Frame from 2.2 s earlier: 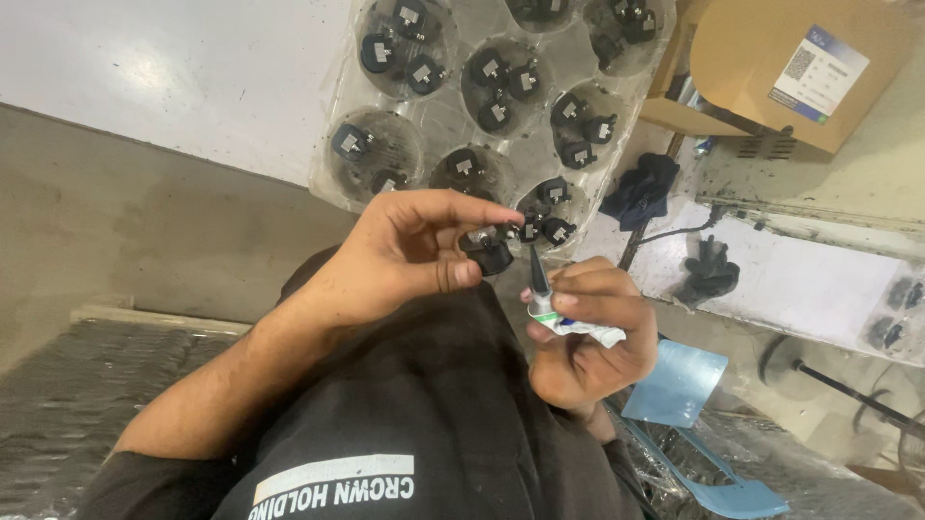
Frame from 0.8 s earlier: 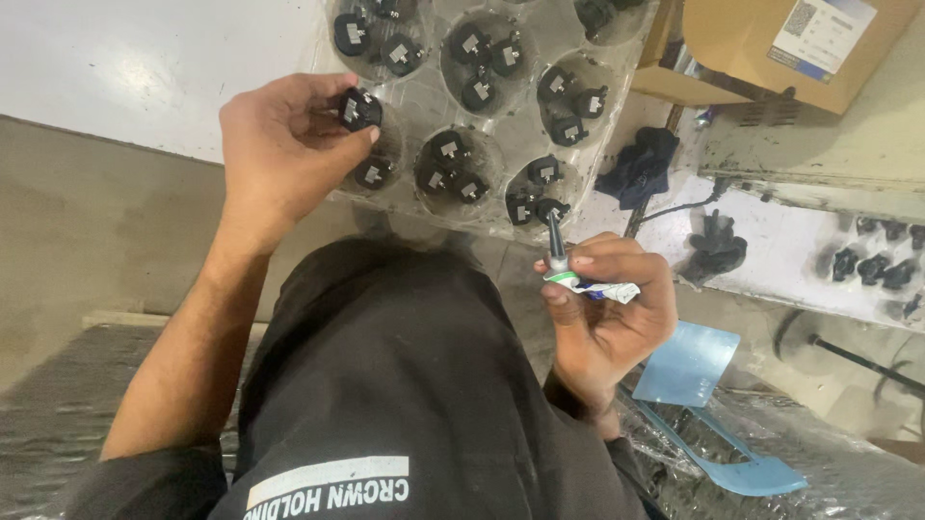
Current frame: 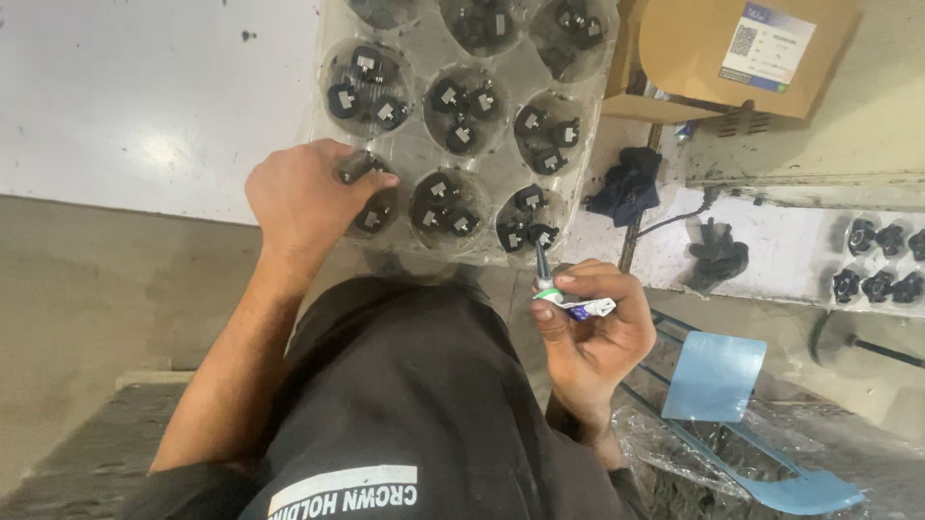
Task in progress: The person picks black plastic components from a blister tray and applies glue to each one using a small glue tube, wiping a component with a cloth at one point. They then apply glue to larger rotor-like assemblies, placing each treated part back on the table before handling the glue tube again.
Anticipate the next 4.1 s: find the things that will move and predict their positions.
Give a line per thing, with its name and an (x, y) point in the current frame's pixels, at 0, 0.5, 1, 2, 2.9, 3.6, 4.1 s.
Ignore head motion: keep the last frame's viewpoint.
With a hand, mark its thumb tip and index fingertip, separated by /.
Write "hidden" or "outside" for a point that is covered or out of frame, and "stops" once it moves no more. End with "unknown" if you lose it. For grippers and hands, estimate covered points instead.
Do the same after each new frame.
small glue tube with nozzle: (561, 299) (573, 304) (594, 295) (548, 325) (534, 329) (557, 337) (553, 333)
small black plastic component: hidden outside (404, 66) (510, 245) (499, 243) (508, 283) (504, 275)
left hand: (390, 181)/(351, 158) outside (407, 92)/(386, 26) (479, 263)/(532, 215) (496, 276)/(525, 215) (493, 299)/(525, 267) (485, 275)/(529, 268)
right hand: (534, 300)/(569, 284) (547, 302)/(580, 292) (576, 293)/(592, 278) (531, 311)/(540, 305) (524, 317)/(530, 313) (537, 323)/(552, 325) (533, 323)/(549, 324)

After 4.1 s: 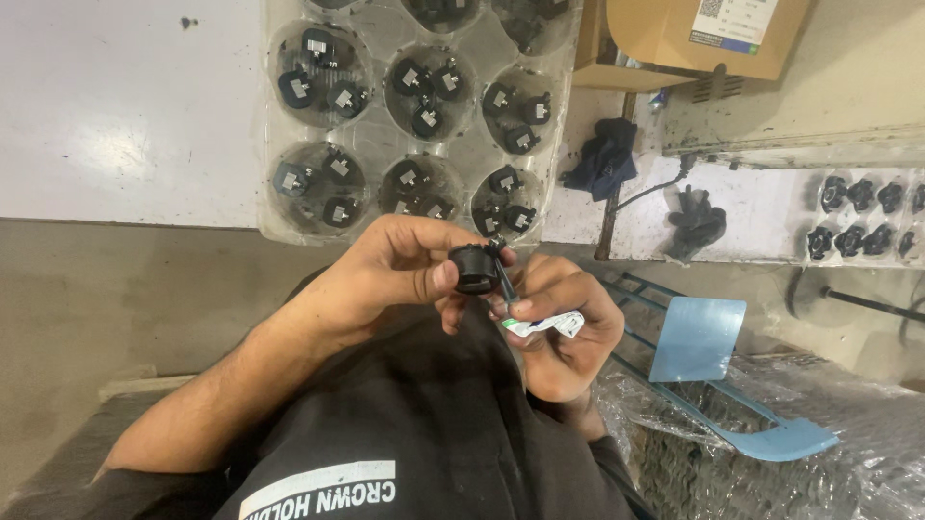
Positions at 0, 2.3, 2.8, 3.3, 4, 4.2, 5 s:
small glue tube with nozzle: (529, 324) (528, 274) (522, 265) (519, 267) (543, 277) (542, 276) (536, 339)
small black plastic component: (476, 267) outside stops
small black plastic component: hidden outside hidden hidden outside (283, 6) (485, 254)
left hand: (454, 271)/(501, 258) outside outside outside outside (318, 21)/outside (442, 270)/(495, 218)
right hand: (509, 314)/(524, 314) (502, 281)/(518, 259) (496, 273)/(512, 253) (492, 274)/(509, 253) (516, 285)/(533, 265) (514, 286)/(531, 265) (513, 329)/(521, 321)

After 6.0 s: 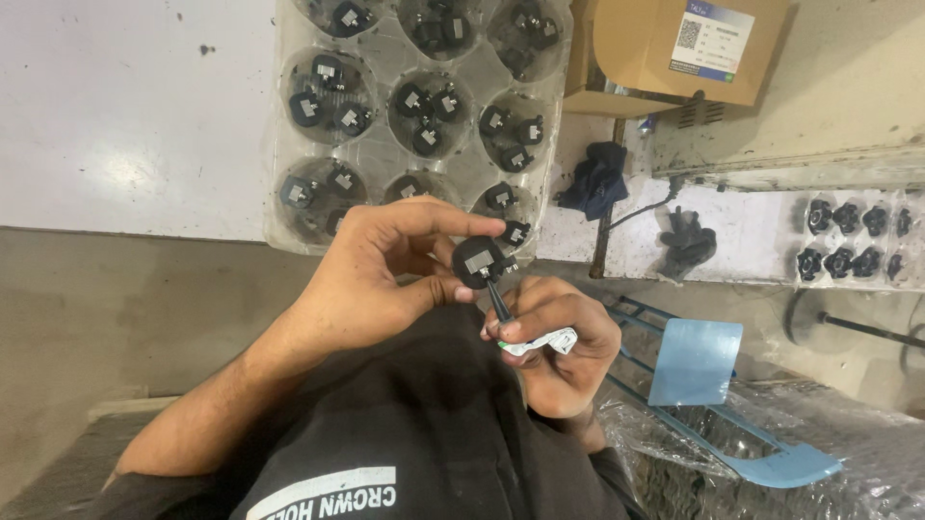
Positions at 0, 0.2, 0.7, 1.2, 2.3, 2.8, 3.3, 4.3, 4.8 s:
small glue tube with nozzle: (525, 342) (522, 341) (561, 332) (549, 334) (579, 276) (600, 294) (574, 286) (552, 317) (553, 327)
small black plastic component: (478, 260) (475, 256) (492, 280) (492, 281) hidden hidden hidden outside hidden
small black plastic component: outside outside outside outside outside outside outside (500, 248) (498, 251)
left hand: (461, 289)/(496, 232) (462, 286)/(491, 230) (477, 304)/(505, 253) (476, 300)/(502, 267) unknown
right hand: (503, 332)/(512, 334) (503, 329)/(510, 332) (542, 331)/(544, 321) (525, 325)/(538, 325) (575, 279)/(571, 267) (598, 296)/(594, 286) (554, 291)/(562, 274) (539, 313)/(535, 304) (529, 318)/(534, 316)

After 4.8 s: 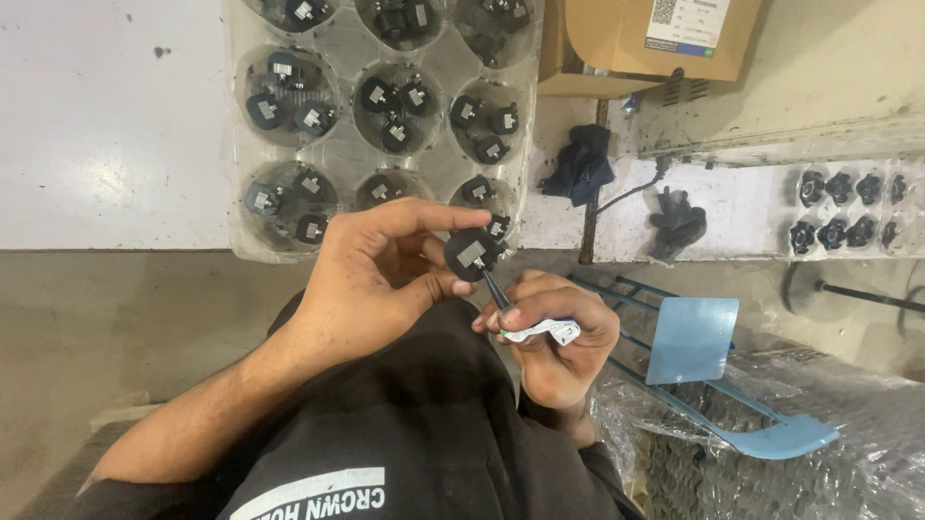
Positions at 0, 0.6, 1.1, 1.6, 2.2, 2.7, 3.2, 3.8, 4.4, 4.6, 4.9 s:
small glue tube with nozzle: (528, 331) (531, 335) (542, 342) (534, 335) (538, 310) (574, 315) (632, 343) (762, 433) (786, 423) (829, 374) (878, 310)
small black plastic component: (470, 253) (471, 266) (479, 295) (474, 292) (468, 277) hidden hidden hidden hidden hidden hidden
left hand: (452, 276)/(483, 219) (472, 300)/(487, 234) (467, 313)/(492, 271) (464, 308)/(494, 271) (450, 285)/(473, 248) unknown
right hand: (502, 323)/(508, 320) (516, 329)/(516, 323) (521, 332)/(521, 325) (515, 325)/(517, 322) (529, 314)/(527, 305) (572, 320)/(565, 303) (629, 348)/(621, 331) (749, 434)/(753, 419) (773, 411)/(783, 410) (813, 365)/(825, 363) (862, 307)/(872, 302)

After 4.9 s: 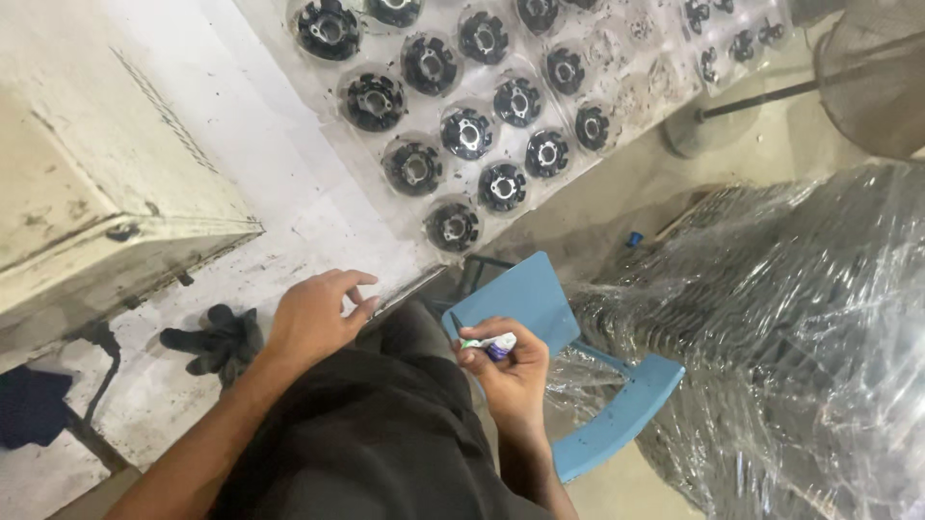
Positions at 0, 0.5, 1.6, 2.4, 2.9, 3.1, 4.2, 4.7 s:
small glue tube with nozzle: (483, 342) (463, 242) (566, 242) (569, 266) (577, 264) (577, 269) (585, 262) (585, 262)
black rotor-like ring assembly: (452, 227) (452, 227) (449, 228) (465, 230) (497, 267) (521, 257) (531, 248) (531, 248)
left hand: (373, 303)/(372, 283) (408, 235)/(395, 216) (460, 230)/(451, 223) (488, 236)/(465, 233) (513, 291)/(472, 243) (535, 281)/(508, 231) (501, 246)/(531, 224) (498, 244)/(530, 223)
right hand: (461, 351)/(467, 338) (455, 263)/(448, 244) (554, 244)/(555, 236) (560, 266)/(560, 264) (569, 266)/(568, 264) (571, 266)/(567, 269) stops

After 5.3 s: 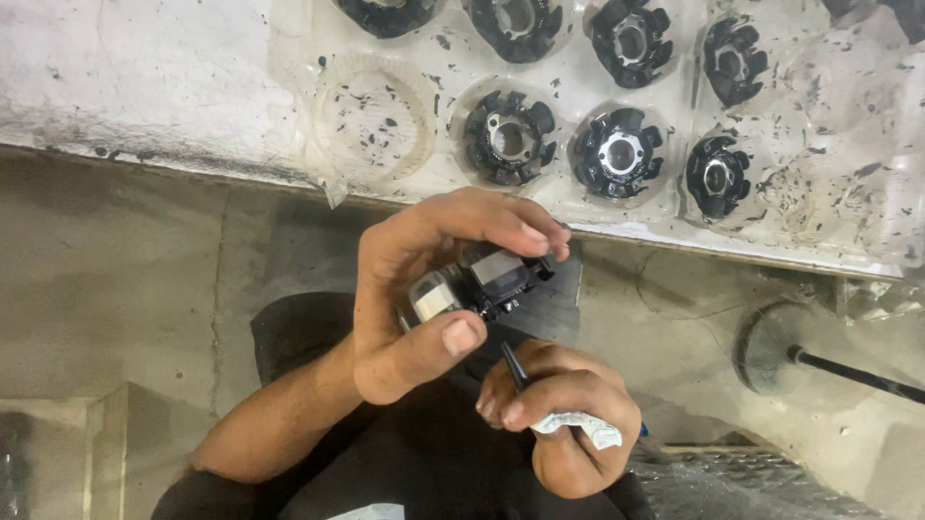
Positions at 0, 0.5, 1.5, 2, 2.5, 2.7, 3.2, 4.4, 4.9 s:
small glue tube with nozzle: (561, 420) (556, 399) (542, 396) (540, 367) (547, 352) (550, 346) (534, 368) (531, 393) (526, 397)
black rotor-like ring assembly: (484, 283) (479, 316) (471, 263) (388, 131) (378, 132) stops
black rotor-like ring assembly: (387, 6) (387, 6) (387, 6) (387, 6) outside outside (381, 151) (462, 308) (457, 295)
left hand: (467, 324)/(519, 247) (485, 371)/(538, 283) (423, 255)/(474, 205) (394, 63)/(395, 65) (441, 13)/outside (419, 48)/(383, 4) (326, 213)/(371, 67) (464, 314)/(515, 284) (459, 309)/(503, 274)
right hand: (538, 405)/(518, 410) (534, 381)/(517, 379) (520, 381)/(508, 387) (529, 368)/(517, 351) (534, 353)/(525, 334) (530, 345)/(528, 331) (508, 365)/(512, 347) (507, 388)/(515, 384) (495, 379)/(511, 388)

